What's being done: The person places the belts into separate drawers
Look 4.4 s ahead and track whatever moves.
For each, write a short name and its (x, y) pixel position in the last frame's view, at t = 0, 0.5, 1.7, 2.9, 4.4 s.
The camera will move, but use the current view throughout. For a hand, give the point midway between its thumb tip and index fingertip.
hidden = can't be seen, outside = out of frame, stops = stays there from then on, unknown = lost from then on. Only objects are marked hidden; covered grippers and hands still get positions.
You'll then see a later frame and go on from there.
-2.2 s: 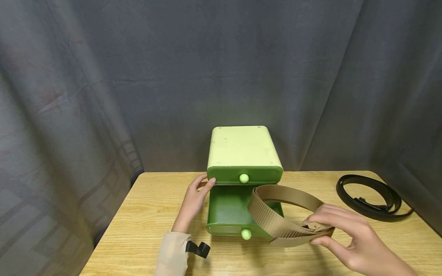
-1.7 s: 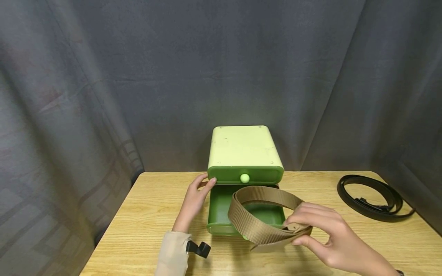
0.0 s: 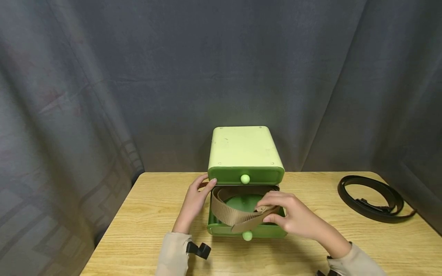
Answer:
right hand: (262, 218) (261, 209) (254, 217) (254, 241) (250, 240)

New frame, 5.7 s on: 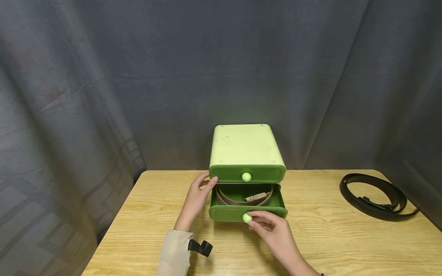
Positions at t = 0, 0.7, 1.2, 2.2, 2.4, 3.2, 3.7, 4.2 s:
tan woven belt: (244, 199) (245, 188) hidden hidden hidden hidden hidden hidden
green drawer with round knob: (248, 206) (247, 197) (247, 193) stops
right hand: (250, 222) (249, 207) (249, 200) (249, 197) (249, 197) (253, 208) (250, 212) (248, 210)

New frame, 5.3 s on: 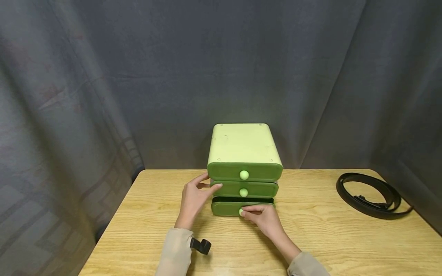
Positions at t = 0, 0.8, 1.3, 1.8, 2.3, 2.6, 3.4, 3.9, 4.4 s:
green drawer with round knob: (242, 208) (244, 216) (245, 222) (245, 223) stops
right hand: (244, 214) (244, 232) (246, 244) (247, 249) (261, 248) (281, 235) (328, 216) (352, 211) (368, 204)

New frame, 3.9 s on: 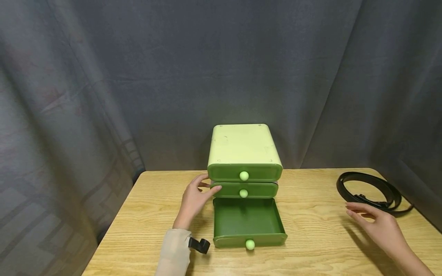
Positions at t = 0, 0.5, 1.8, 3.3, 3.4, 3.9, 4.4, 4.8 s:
black leather belt: (369, 195) (369, 195) (369, 193) (338, 203) (336, 204) (322, 217) (306, 224) (282, 228)
right hand: (352, 210) (368, 203) (369, 203) (351, 212) (349, 214) (337, 229) (323, 238) (300, 239)

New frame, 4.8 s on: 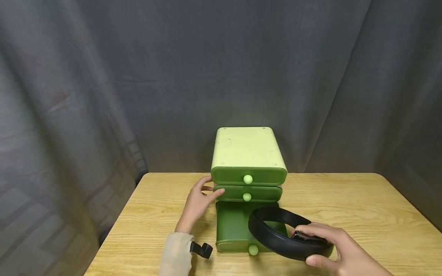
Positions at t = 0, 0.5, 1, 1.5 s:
black leather belt: (288, 235) (260, 234) (249, 232) (246, 230)
right hand: (305, 246) (274, 245) (265, 246) (265, 244)

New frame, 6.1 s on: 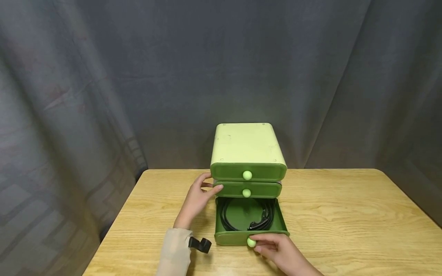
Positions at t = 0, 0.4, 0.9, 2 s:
black leather belt: (247, 219) (246, 214) (246, 208) hidden
green drawer with round knob: (251, 224) (248, 221) (246, 215) (246, 205)
right hand: (255, 247) (250, 239) (249, 229) (249, 211)

